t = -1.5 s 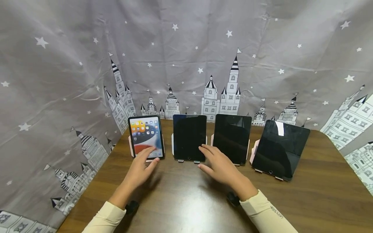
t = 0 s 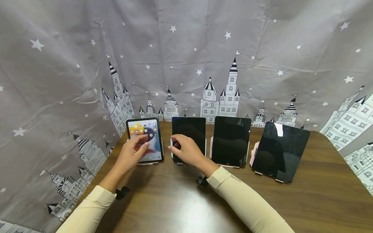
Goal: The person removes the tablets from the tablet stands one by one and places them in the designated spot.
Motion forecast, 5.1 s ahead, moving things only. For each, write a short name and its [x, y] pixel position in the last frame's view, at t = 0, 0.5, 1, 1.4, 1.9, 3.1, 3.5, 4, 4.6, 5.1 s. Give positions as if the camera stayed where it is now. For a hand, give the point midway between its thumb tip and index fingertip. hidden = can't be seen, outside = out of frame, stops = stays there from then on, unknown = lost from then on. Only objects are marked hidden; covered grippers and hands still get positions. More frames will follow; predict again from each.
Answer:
tablet with lit screen: [145, 140] [145, 140] [145, 140] [145, 140] [145, 141] [144, 140] [144, 142] [143, 143] [143, 150] [142, 160]
left hand: [147, 140] [137, 133] [129, 126] [125, 124] [124, 125] [124, 126] [123, 127] [122, 128] [122, 131] [123, 138]
right hand: [170, 143] [164, 140] [158, 135] [156, 130] [156, 127] [157, 122] [156, 123] [157, 124] [158, 129] [159, 138]

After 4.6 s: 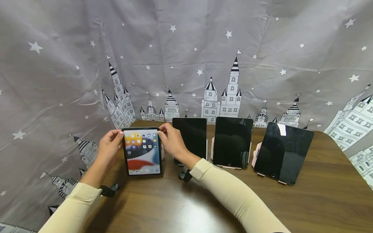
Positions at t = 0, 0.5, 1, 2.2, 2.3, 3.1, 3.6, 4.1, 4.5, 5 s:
tablet with lit screen: [143, 152] [142, 162] [141, 170] [140, 187] [140, 188] [139, 191] [140, 194] [140, 196] stops
left hand: [123, 132] [123, 140] [124, 146] [127, 161] [127, 162] [128, 167] [129, 170] [130, 175] [129, 176] [129, 178]
right hand: [158, 131] [159, 140] [160, 146] [161, 163] [161, 164] [159, 168] [160, 171] [161, 174] [161, 176] [161, 177]

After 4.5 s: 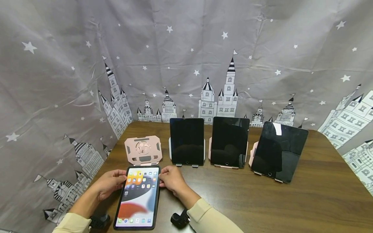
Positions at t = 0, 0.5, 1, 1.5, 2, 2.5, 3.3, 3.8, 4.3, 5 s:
left hand: [127, 177] [127, 179] [126, 182] [126, 183] [126, 181] [148, 157] [167, 129] [169, 128] stops
right hand: [159, 177] [159, 178] [160, 181] [161, 181] [160, 181] [176, 158] [204, 129] stops

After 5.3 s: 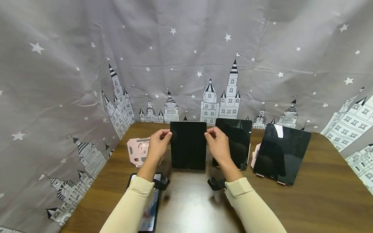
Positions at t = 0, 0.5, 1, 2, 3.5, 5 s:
black tablet with dark screen: [188, 146] [188, 154] [185, 161] [181, 182] [176, 200] [177, 202]
left hand: [172, 133] [170, 141] [167, 148] [163, 165] [161, 182] [161, 183]
right hand: [206, 133] [205, 140] [204, 146] [199, 164] [196, 183] [196, 185]

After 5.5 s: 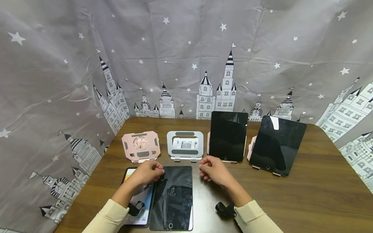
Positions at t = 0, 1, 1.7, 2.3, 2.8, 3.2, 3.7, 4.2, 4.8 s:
black tablet with dark screen: [228, 136] [228, 136] [228, 137] [228, 136] [229, 138] [230, 136] [227, 142] [222, 155] [219, 164]
left hand: [164, 173] [209, 130] [213, 122] [212, 123] [212, 124] [213, 123] [210, 129] [206, 140] [201, 148]
right hand: [200, 167] [247, 132] [250, 124] [249, 126] [250, 126] [251, 125] [249, 130] [244, 143] [240, 149]

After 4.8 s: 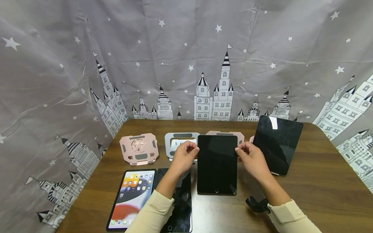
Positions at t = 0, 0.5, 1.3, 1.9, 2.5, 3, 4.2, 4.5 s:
black tablet with dark screen: [217, 164] [214, 172] [211, 184] [212, 194] [213, 197] stops
left hand: [199, 149] [195, 155] [192, 167] [191, 177] [191, 179] [191, 180] [205, 176] [223, 170]
right hand: [238, 150] [234, 156] [230, 167] [229, 176] [229, 179] [229, 180] [238, 174] [251, 168]

